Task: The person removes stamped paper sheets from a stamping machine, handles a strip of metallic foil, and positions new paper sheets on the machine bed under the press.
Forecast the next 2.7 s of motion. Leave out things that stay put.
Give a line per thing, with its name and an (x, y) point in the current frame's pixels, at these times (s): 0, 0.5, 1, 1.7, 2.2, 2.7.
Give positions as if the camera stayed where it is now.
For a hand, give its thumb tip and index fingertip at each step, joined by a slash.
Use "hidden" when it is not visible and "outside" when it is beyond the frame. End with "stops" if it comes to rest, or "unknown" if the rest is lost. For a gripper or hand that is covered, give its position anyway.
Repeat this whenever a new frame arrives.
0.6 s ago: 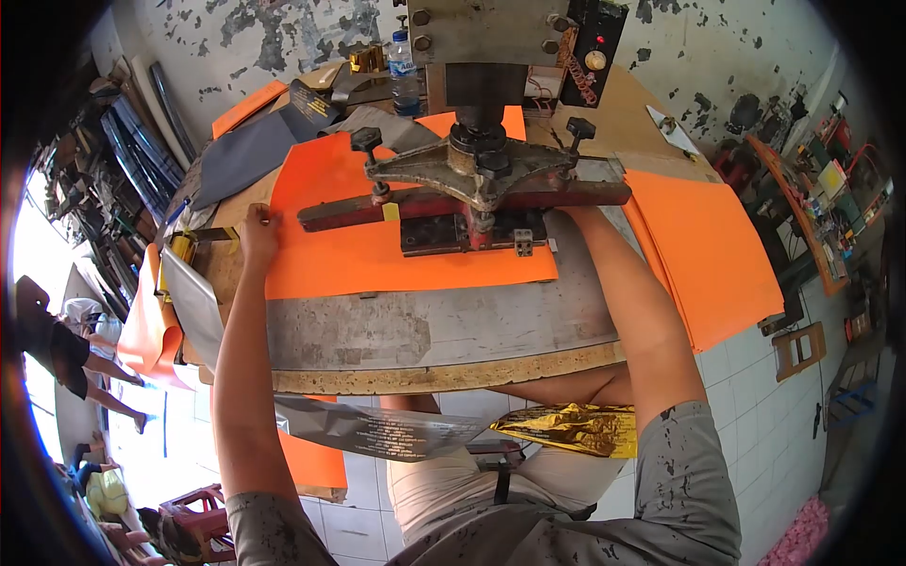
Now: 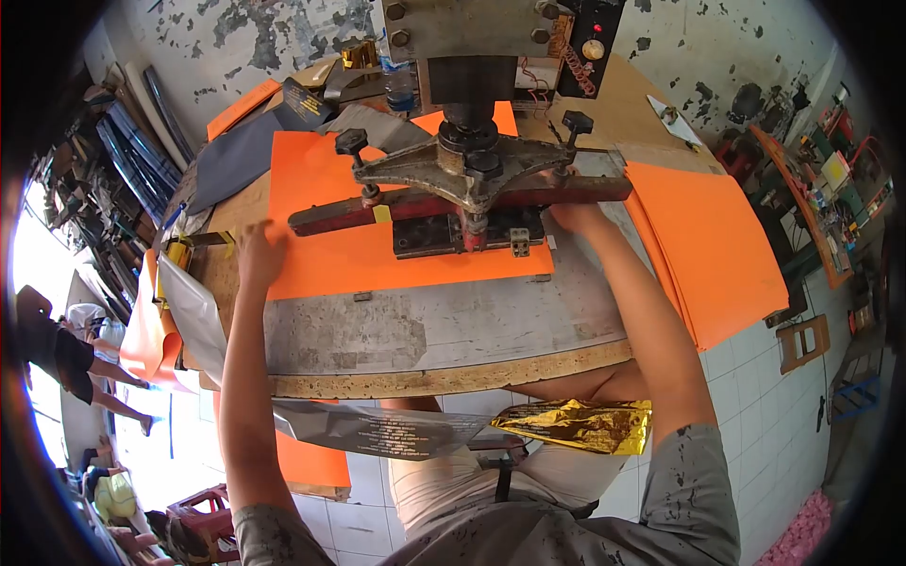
left hand: (281, 236)/(268, 219) (353, 311)/(341, 283) (354, 315)/(345, 292) (356, 317)/(347, 289) (356, 318)/(349, 290) (353, 324)/(353, 298)
right hand: (544, 188)/(539, 170) (553, 301)/(552, 264) (553, 302)/(554, 265) (550, 304)/(552, 267) (550, 304)/(550, 269) (556, 307)/(556, 279)

